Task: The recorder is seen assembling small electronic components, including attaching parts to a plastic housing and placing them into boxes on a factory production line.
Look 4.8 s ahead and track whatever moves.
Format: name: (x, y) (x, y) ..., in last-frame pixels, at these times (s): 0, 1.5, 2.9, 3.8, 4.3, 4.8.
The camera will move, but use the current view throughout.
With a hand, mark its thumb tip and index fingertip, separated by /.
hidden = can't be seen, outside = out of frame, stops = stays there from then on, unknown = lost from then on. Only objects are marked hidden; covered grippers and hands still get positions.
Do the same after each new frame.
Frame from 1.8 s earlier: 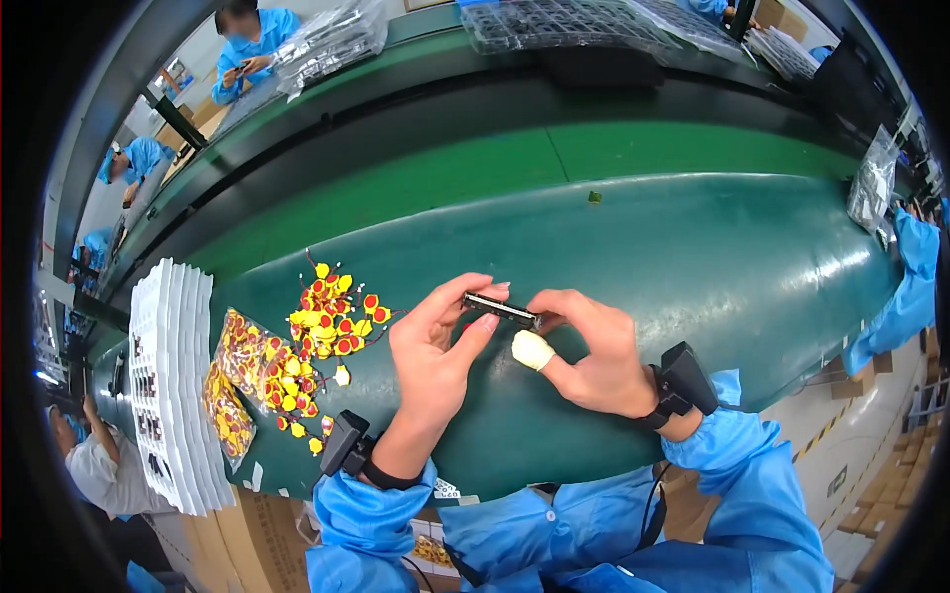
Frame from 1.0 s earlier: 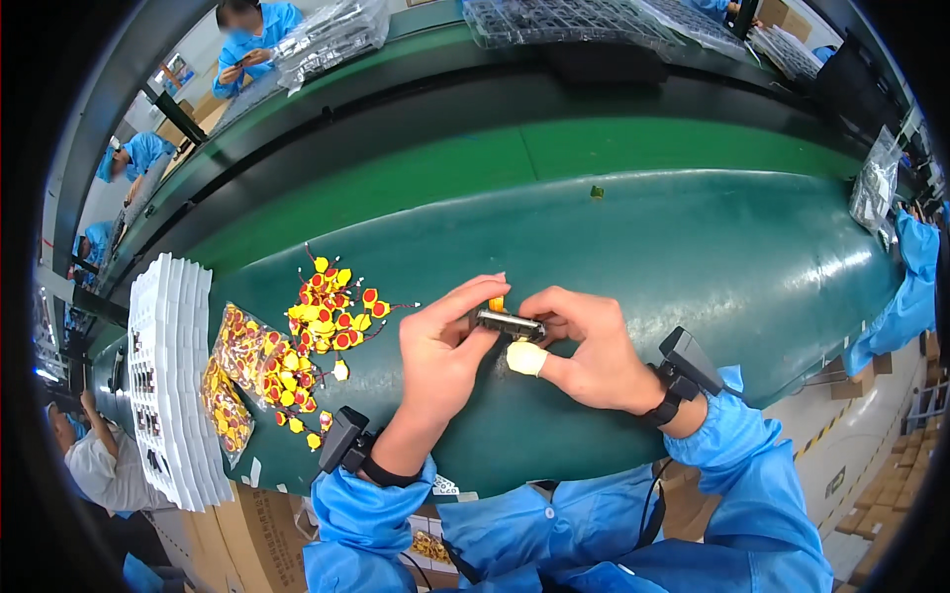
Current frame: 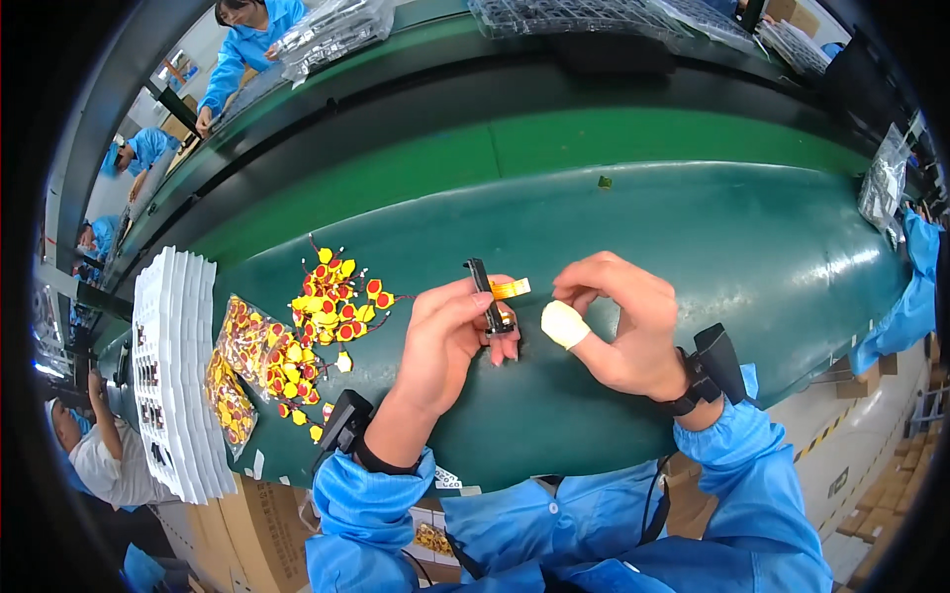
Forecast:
slim black electronic module with orange flex cable: (487, 296) (511, 300) (597, 294) (603, 269) (579, 275) (550, 331)
left hand: (477, 295)/(514, 284) (525, 325)/(512, 320) (469, 287)/(493, 328) (485, 325)/(493, 299) (478, 328)/(474, 300) (555, 357)/(539, 320)
right hand: (559, 313)/(563, 288) (542, 343)/(523, 262) (648, 338)/(566, 257) (668, 238)/(549, 262) (630, 243)/(545, 283) (578, 291)/(550, 306)

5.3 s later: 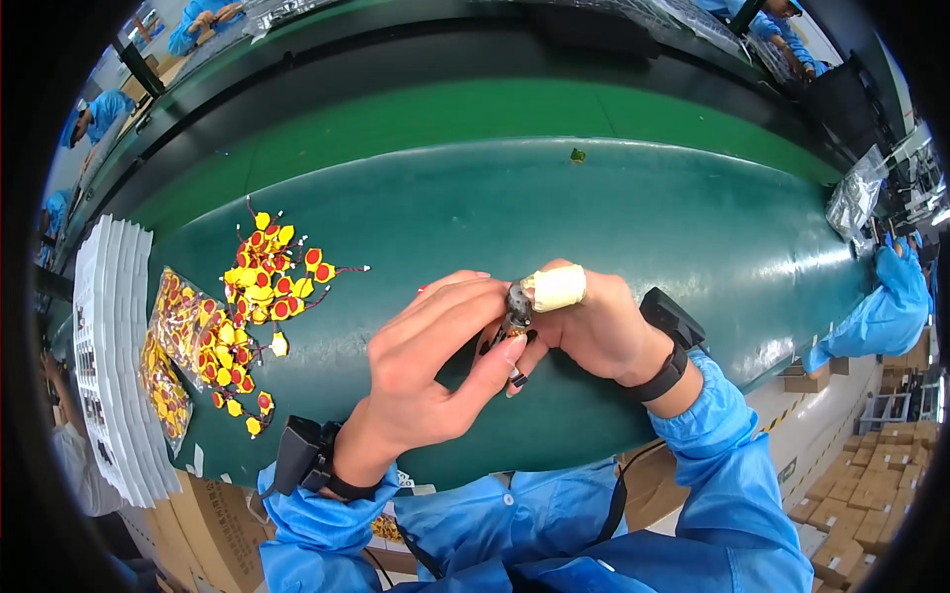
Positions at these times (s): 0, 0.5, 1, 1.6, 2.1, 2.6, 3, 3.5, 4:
slim black electronic module with orange flex cable: (514, 313) (514, 312) (513, 316) (537, 297) (559, 277) (555, 280) (561, 283) (555, 290) (535, 273)
left hand: (513, 341)/(507, 301) (511, 337)/(508, 301) (505, 342)/(506, 303) (514, 334)/(510, 294) (546, 323)/(527, 299) (542, 322)/(526, 299) (549, 330)/(537, 297) (553, 335)/(553, 277) (498, 277)/(499, 275)
right hand: (551, 268)/(497, 299) (551, 270)/(497, 302) (546, 272)/(503, 287) (577, 259)/(533, 278) (591, 250)/(555, 261) (586, 251)/(545, 262) (587, 252)/(555, 265) (598, 249)/(559, 261) (584, 224)/(531, 258)

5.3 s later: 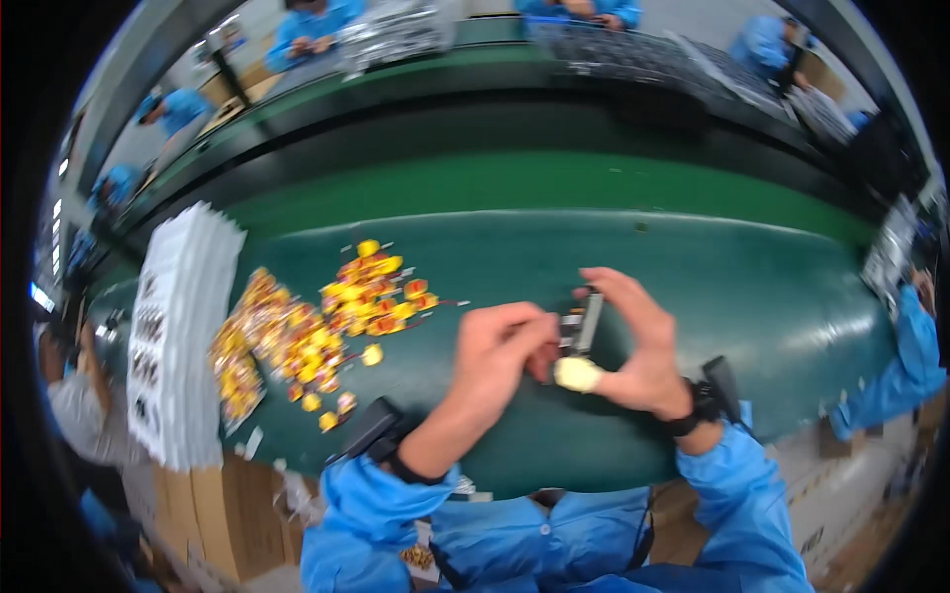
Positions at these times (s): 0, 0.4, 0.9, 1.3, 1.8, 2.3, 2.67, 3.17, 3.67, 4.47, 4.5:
slim black electronic module with orange flex cable: (585, 323) (581, 333) (576, 325) (584, 330) (578, 330) (556, 318) (519, 303) hidden hidden hidden hidden
left hand: (549, 324)/(557, 341) (559, 336)/(566, 347) (571, 346)/(571, 317) (574, 347)/(576, 309) (567, 348)/(568, 313) (550, 337)/(561, 330) (492, 313)/(505, 298) (521, 283)/(515, 258) (548, 281)/(539, 268) (557, 286)/(553, 296) (551, 288)/(547, 299)
right hand: (564, 368)/(590, 288) (567, 376)/(595, 292) (582, 354)/(589, 287) (581, 356)/(590, 291) (578, 359)/(590, 292) (559, 367)/(573, 274) (544, 355)/(551, 286) (666, 470)/(644, 329) (670, 496)/(669, 375) (535, 324)/(586, 273) (528, 316)/(578, 267)

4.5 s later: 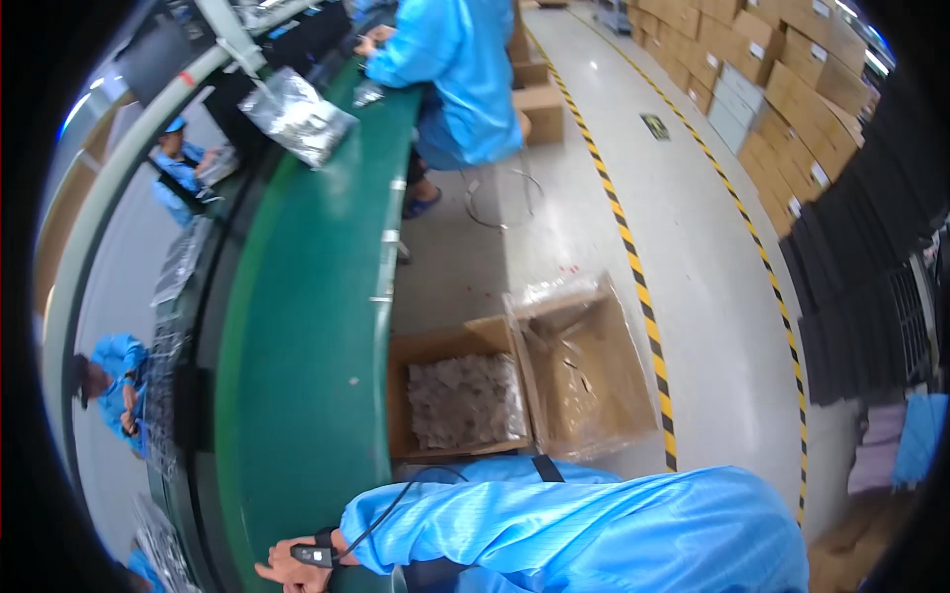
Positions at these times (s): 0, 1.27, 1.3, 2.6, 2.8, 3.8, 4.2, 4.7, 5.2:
left hand: (289, 577)/(299, 575) (287, 568)/(286, 559) (288, 571)/(284, 562) (294, 581)/(293, 575) (298, 577)/(293, 570) stops
right hand: outside/(270, 567) (295, 576)/(257, 550) (295, 577)/(257, 550) (307, 585)/(264, 563) (308, 582)/(262, 561) stops

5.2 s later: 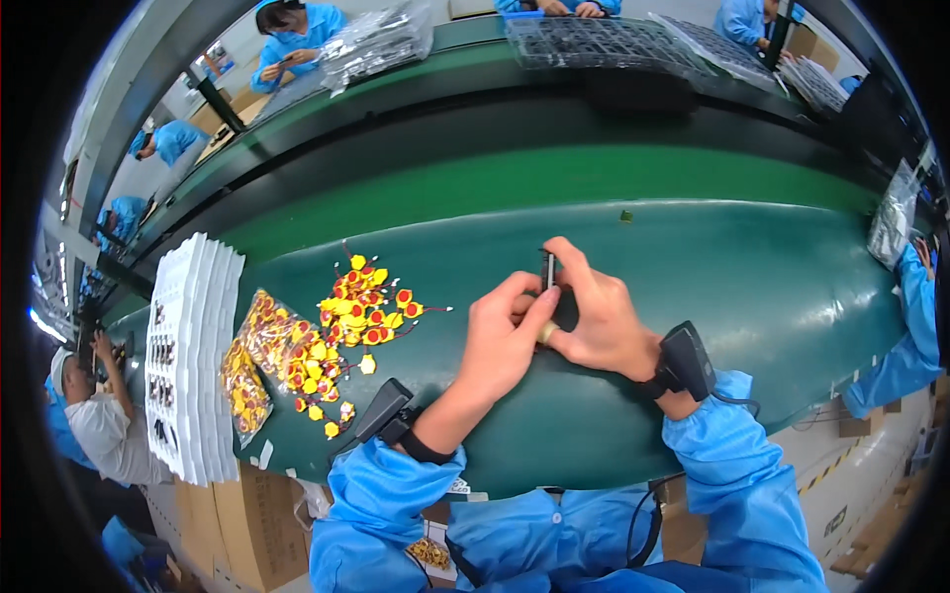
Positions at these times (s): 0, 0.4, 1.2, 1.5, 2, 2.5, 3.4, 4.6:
slim black electronic module with orange flex cable: (548, 279) (536, 277) (563, 268) (586, 272) (580, 274) (583, 277) (593, 289) (596, 265)
left hand: (552, 293)/(552, 297) (555, 291)/(555, 294) outside/(512, 584) outside outside (321, 587)/outside (487, 303)/(458, 327) (525, 329)/(489, 348)
right hand: (542, 318)/(552, 244) (541, 317)/(548, 243) (516, 293)/(531, 229) (534, 290)/(549, 229) (525, 291)/(540, 228) (526, 291)/(540, 226) (554, 302)/(559, 231) (554, 281)/(565, 244)

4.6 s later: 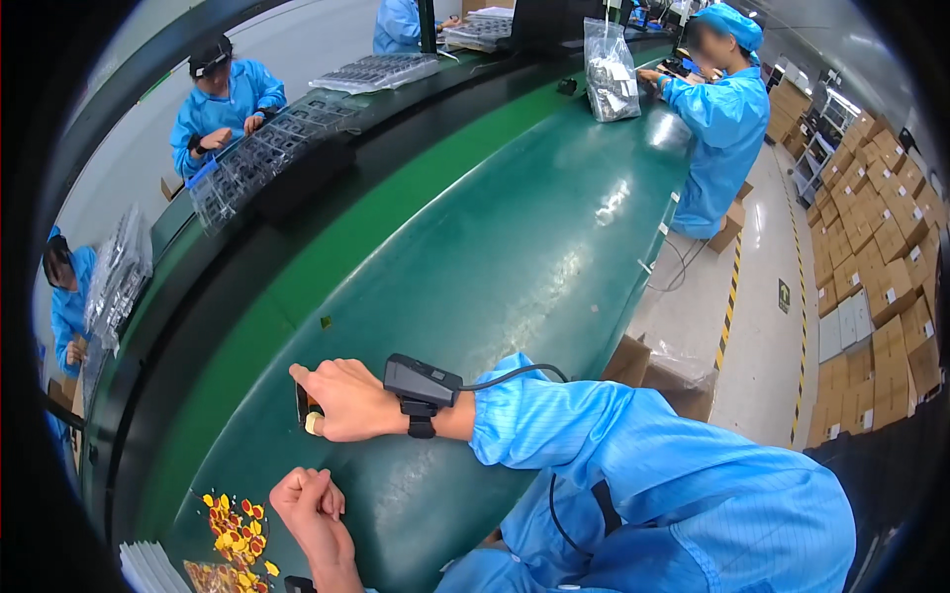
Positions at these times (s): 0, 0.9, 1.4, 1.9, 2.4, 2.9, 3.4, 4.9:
slim black electronic module with orange flex cable: (301, 405) (305, 425) stops
black plastic housing with wires: (566, 87) (566, 87) (566, 87) (566, 87) (566, 87) (566, 87) (566, 87) (519, 105)
right hand: (320, 415)/(307, 379) (319, 400)/(313, 386) (308, 414)/(308, 401) (305, 407)/(310, 398) (303, 411)/(301, 397) (306, 415)/(299, 400) (305, 413)/(299, 399) (518, 113)/(522, 108)

